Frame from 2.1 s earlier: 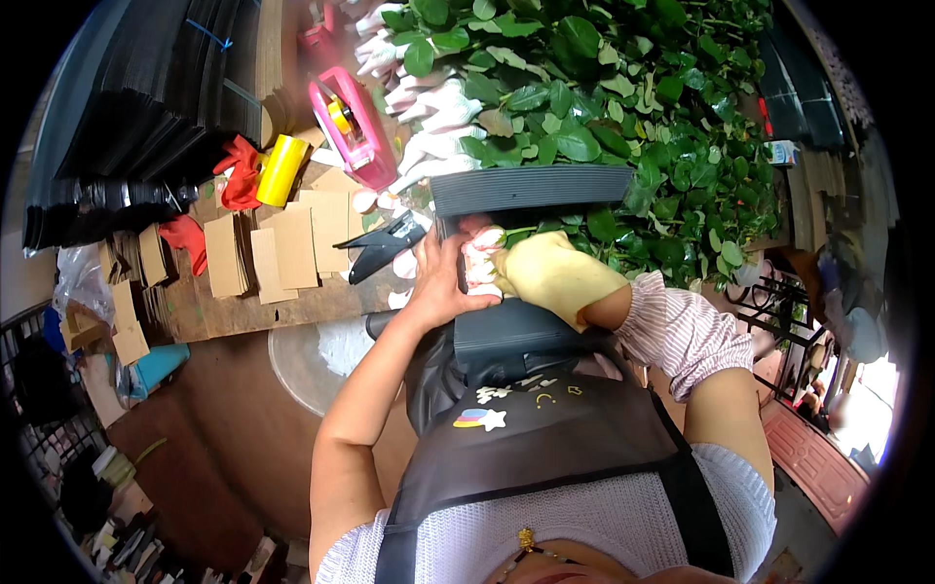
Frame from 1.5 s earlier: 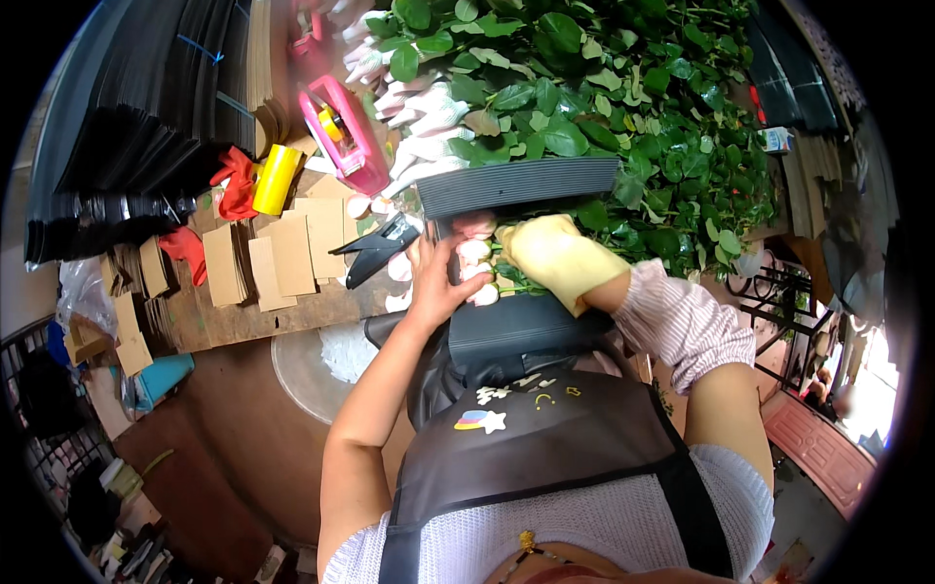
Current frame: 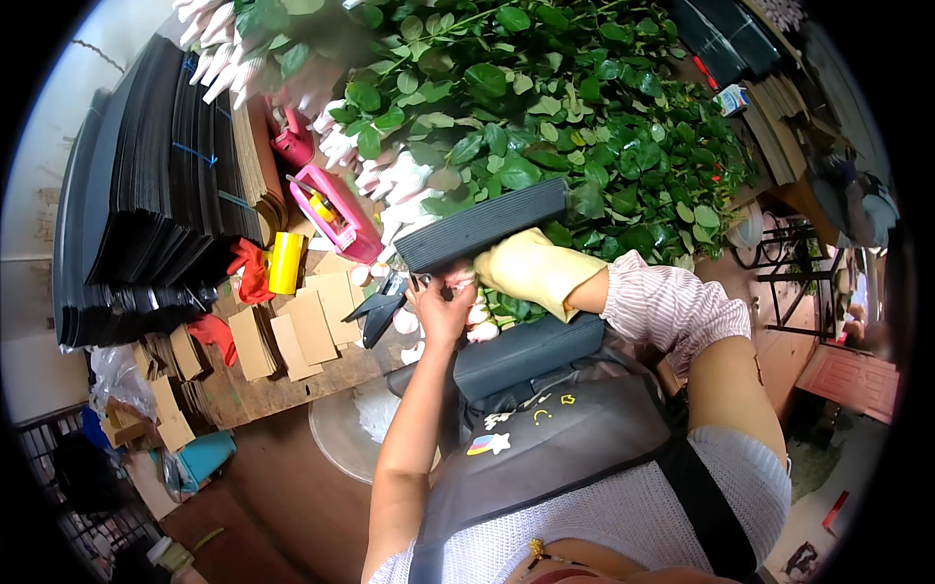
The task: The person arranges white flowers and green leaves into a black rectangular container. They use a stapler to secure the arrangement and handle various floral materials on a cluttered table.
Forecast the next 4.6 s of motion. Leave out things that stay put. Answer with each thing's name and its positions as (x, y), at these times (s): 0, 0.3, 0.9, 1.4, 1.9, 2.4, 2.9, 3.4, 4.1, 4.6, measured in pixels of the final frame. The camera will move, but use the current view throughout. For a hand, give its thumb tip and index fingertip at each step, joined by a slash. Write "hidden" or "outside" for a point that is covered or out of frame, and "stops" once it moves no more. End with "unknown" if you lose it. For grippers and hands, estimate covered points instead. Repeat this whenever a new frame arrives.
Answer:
black corrugated sheet: hidden hidden hidden hidden hidden (431, 170) (468, 198) (478, 195) (479, 152) (484, 156)
small brown cardboard piece: (337, 307) (337, 307) (337, 307) (337, 307) (337, 307) (337, 307) (337, 307) (337, 307) (308, 340) (398, 347)
left hand: (473, 284)/(453, 269) (477, 281)/(450, 271) (474, 290)/(454, 274) (470, 288)/(438, 275) (131, 203)/(90, 216) (504, 351)/(494, 338) (467, 324)/(452, 347) (507, 312)/(504, 263) (532, 312)/(514, 259) (525, 314)/(511, 261)
right hand: (499, 276)/(495, 268) (477, 267)/(481, 255) (477, 284)/(475, 275) (521, 358)/(513, 332) (503, 359)/(470, 329) (506, 262)/(481, 242) (543, 308)/(536, 295) (531, 329)/(518, 325) (335, 328)/(320, 321) (428, 338)/(399, 327)

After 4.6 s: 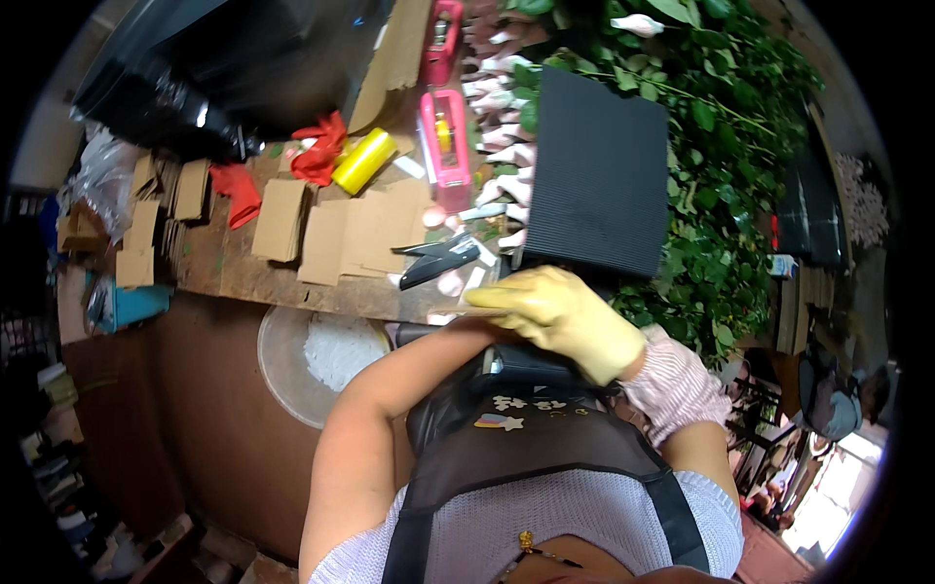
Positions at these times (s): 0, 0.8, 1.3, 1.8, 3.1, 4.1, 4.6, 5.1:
black corrugated sheet: (596, 190) (597, 200) (591, 194) (587, 234) stops
small brown cardboard piece: (467, 310) (537, 303) (530, 295) (530, 298) (534, 282) stops
leafy rose with white-sleeved bud: hidden hidden hidden hidden (667, 195) (640, 331) (602, 325) hidden
left hand: (551, 336)/(567, 287) (516, 323)/(522, 311) (509, 317)/(517, 308) (504, 315)/(515, 308) (499, 337)/(522, 319) (514, 340)/(516, 262) (487, 330)/(516, 298) (495, 335)/(522, 306)
right hand: (495, 315)/(474, 291) (551, 309)/(559, 309) (658, 194)/(682, 159) (690, 196)/(698, 188) (663, 204)/(664, 192) (662, 322)/(673, 333) (627, 333)/(644, 300) (626, 349)/(629, 323)

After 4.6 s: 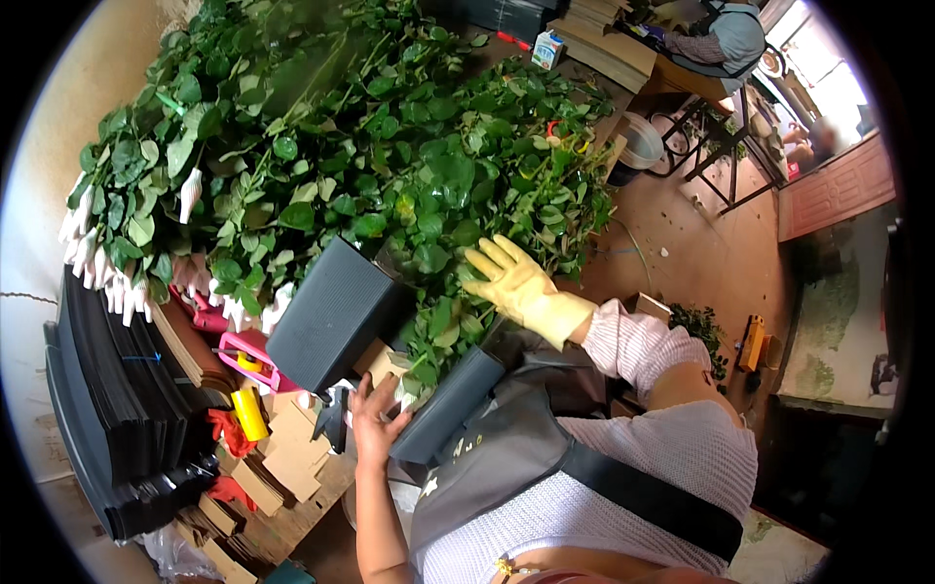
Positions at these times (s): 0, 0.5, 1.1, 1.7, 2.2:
leafy rose with white-sleeved bud: hidden hidden (366, 158) (344, 157) (474, 285)
left hand: (409, 413)/(395, 378) (412, 414)/(400, 380) (407, 396)/(403, 381) (407, 386)/(402, 376) (416, 385)/(360, 361)
right hand: (491, 289)/(466, 257) (498, 304)/(475, 288) (396, 159)/(390, 148) (431, 102)/(396, 85) (519, 225)/(488, 236)

